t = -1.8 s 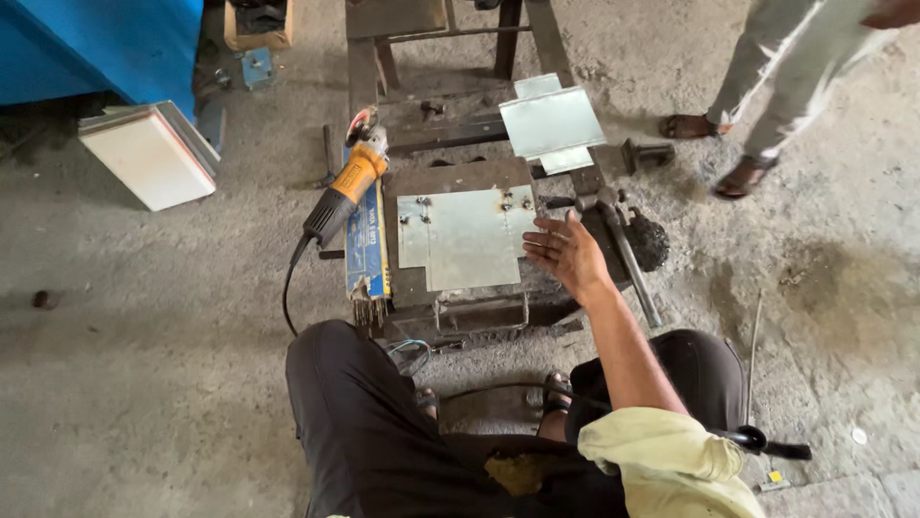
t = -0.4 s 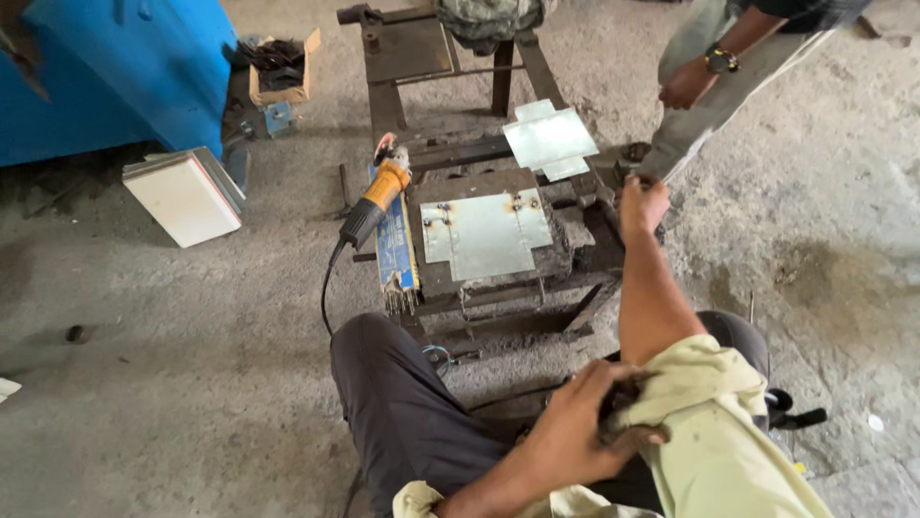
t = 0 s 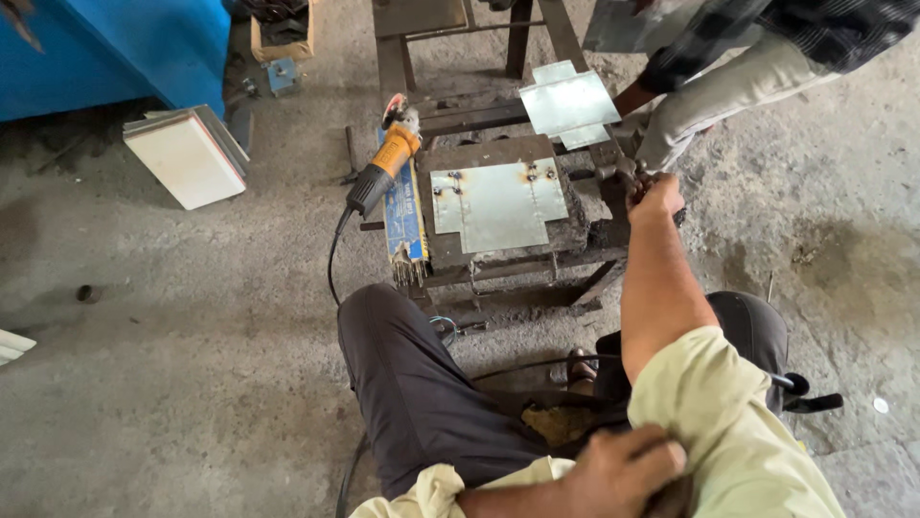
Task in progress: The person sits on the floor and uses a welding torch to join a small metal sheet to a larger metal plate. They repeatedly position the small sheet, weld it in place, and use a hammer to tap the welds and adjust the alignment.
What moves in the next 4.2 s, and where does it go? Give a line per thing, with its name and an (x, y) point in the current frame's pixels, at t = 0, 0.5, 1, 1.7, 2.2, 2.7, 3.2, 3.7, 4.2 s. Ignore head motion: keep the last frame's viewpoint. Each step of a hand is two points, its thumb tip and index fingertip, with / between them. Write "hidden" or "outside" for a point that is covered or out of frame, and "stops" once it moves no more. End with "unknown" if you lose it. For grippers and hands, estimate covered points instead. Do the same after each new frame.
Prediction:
left hand: (687, 483)/(681, 458) (615, 504)/(631, 480) (419, 156)/(407, 142) (437, 208)/(432, 202) (445, 234)/(434, 222) (440, 254)/(416, 253) (437, 252)/(421, 252) (439, 236)/(425, 230) (437, 234)/(423, 227)
right hand: (662, 168)/(652, 171) (700, 170)/(685, 164) (434, 422)/(443, 409) (525, 278)/(524, 277) (567, 247)/(567, 238) (561, 252)/(563, 243) (614, 214)/(606, 208) (597, 204)/(595, 195) (533, 176)/(525, 163)

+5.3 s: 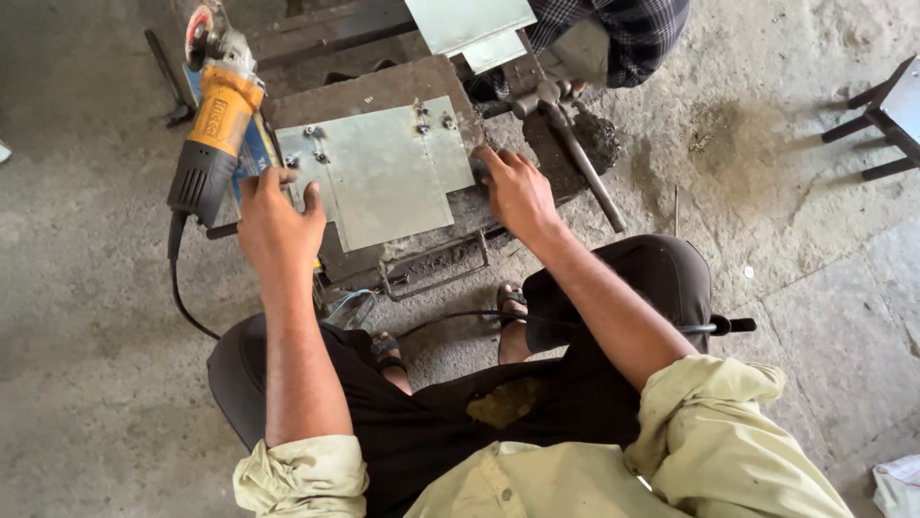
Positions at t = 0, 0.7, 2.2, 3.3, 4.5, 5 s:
stack of small metal squares: (482, 168) (585, 127) (582, 136) stops
left hand: (313, 187)/(290, 178) (309, 191)/(285, 180) (332, 225)/(259, 219) (328, 226)/(253, 218) (327, 227)/(248, 215) (329, 227)/(241, 214)
right hand: (499, 170)/(476, 151) (589, 133)/(595, 118) (454, 217)/(462, 202) (453, 227)/(462, 213) stops

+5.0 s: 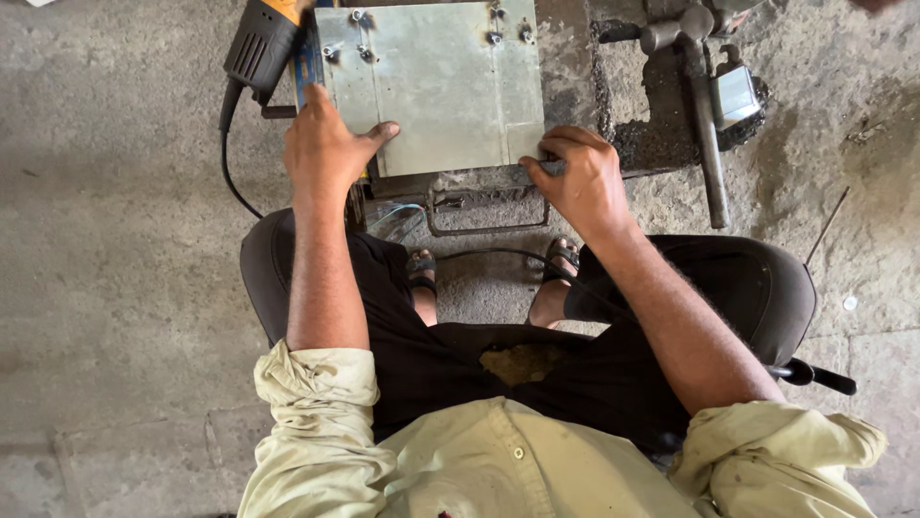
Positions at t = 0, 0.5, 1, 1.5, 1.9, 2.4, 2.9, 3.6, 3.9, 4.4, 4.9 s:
small square metal sheet: (526, 142) (523, 144) (523, 137) (522, 133) (522, 132) (522, 132) (522, 132) (522, 132) (522, 132) (517, 128) (544, 128)
black welding torch with cable: (815, 376) (815, 376) (815, 376) (815, 376) (815, 376) (815, 376) (812, 374) (815, 372) (821, 378) (798, 355) (798, 355)
left hand: (397, 130)/(312, 92) (395, 131)/(317, 98) (390, 119)/(309, 68) (399, 120)/(323, 77) (405, 125)/(329, 78) (406, 125)/(329, 77) (401, 123)/(328, 75) (403, 125)/(314, 69) (403, 123)/(316, 69) (397, 124)/(309, 65) (402, 129)/(316, 71)
right hand: (528, 160)/(545, 153) (524, 165)/(544, 152) (523, 157)/(542, 149) (524, 154)/(542, 146) (522, 153)/(542, 143) (646, 132)/(664, 110) (877, 352)/(882, 350) (807, 350)/(797, 358) (807, 347)/(797, 355) (515, 143)/(556, 119) (532, 133)/(597, 108)

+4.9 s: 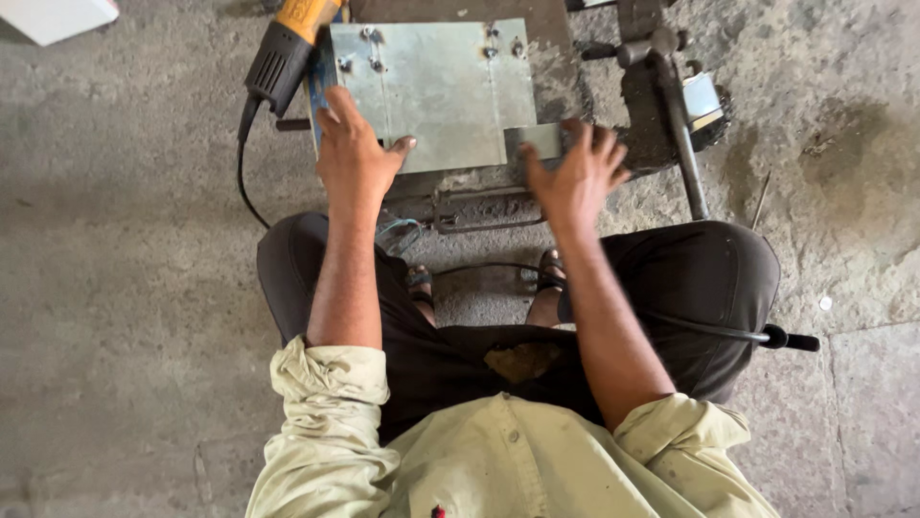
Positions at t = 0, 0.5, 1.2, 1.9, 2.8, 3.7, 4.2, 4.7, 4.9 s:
small square metal sheet: (539, 141) (575, 140) (575, 162) (626, 106) (527, 142) stops
left hand: (410, 144)/(335, 92) (413, 144)/(341, 95) (420, 147)/(341, 95) (399, 143)/(314, 92) (420, 143)/(344, 90) stops
right hand: (529, 146)/(585, 121) (571, 146)/(602, 129) (558, 141)/(562, 135) (629, 109)/(635, 102) (529, 139)/(547, 137) (517, 162)/(542, 146) stops

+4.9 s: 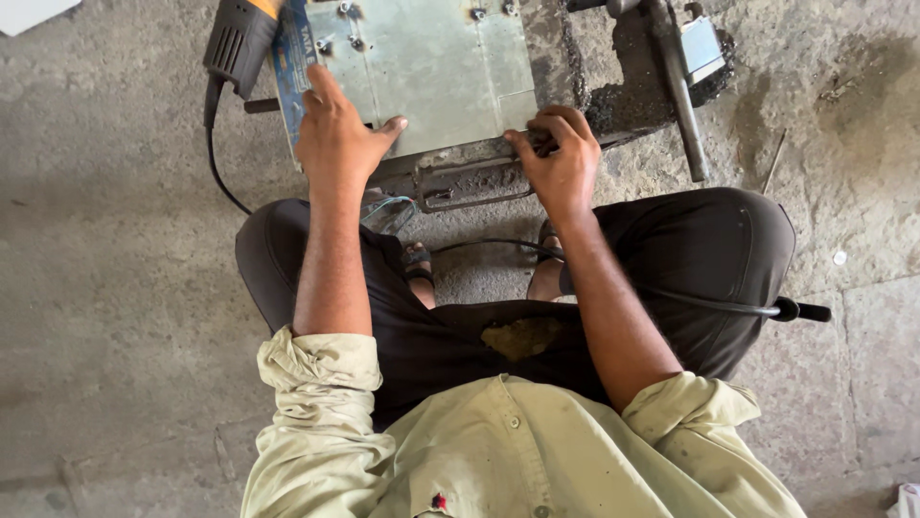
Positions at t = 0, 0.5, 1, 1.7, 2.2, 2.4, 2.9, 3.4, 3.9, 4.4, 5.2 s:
metal-handled hammer: (677, 79) (677, 74) (675, 69) (741, 41) (643, 22) (602, 27) (565, 44) (511, 79) (513, 79) (601, 65) (550, 125)
small square metal sheet: (517, 111) (524, 117) (524, 117) (524, 117) (524, 117) (524, 117) (524, 117) (524, 117) (524, 117) (550, 109) (520, 119)
left hand: (400, 124)/(310, 66) (403, 121)/(312, 63) (405, 127)/(316, 74) (408, 129)/(318, 75) (410, 130)/(320, 76) (413, 130)/(322, 75) (412, 129)/(324, 79) (410, 126)/(326, 78) (407, 126)/(319, 77) (408, 124)/(308, 75) (399, 92)/(308, 45)
right hand: (509, 136)/(534, 127) (674, 92)/(726, 48) (680, 105)/(697, 78) (713, 67)/(767, 21) (594, 37)/outside (547, 54)/(576, 32) (525, 62)/(533, 58) (523, 66)/(527, 56) (532, 62)/(535, 63) (623, 7)/(624, 8) (556, 78)/(553, 65)

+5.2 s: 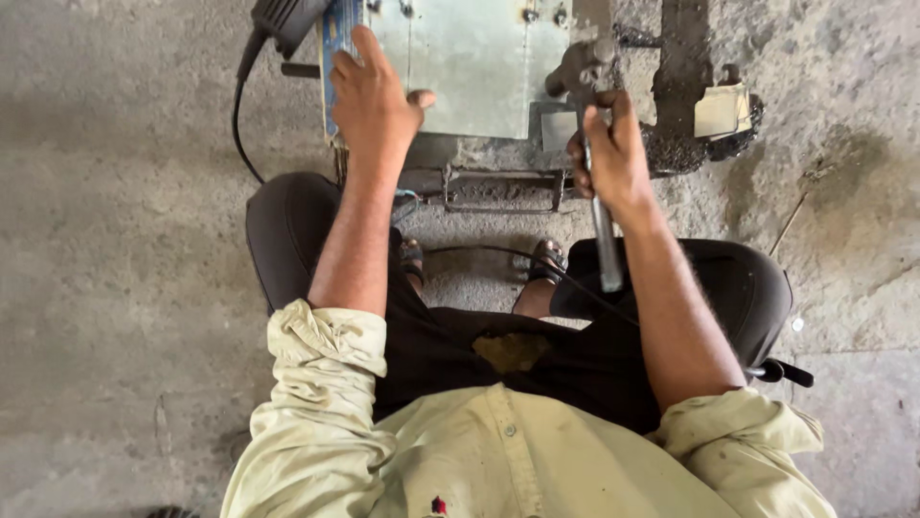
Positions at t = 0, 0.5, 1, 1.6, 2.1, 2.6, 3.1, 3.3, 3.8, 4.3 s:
metal-handled hammer: (594, 144) (586, 134) (587, 135) (598, 131) (572, 155) (593, 127) (614, 125) (622, 98) (617, 96) (605, 93)
left hand: (431, 88)/(353, 23) (425, 100)/(353, 40) (430, 97)/(351, 31) (423, 98)/(349, 37) (427, 104)/(352, 41) (427, 107)/(352, 46) (427, 104)/(353, 43) (428, 107)/(356, 45) (430, 103)/(358, 40) (434, 113)/(360, 39)
right hand: (595, 104)/(591, 91) (583, 129)/(585, 106) (581, 112)/(579, 95) (594, 128)/(597, 103) (562, 136)/(568, 115) (581, 116)/(583, 98) (610, 99)/(611, 95) (616, 73)/(631, 52) (595, 87)/(610, 48) (547, 147)/(545, 133)

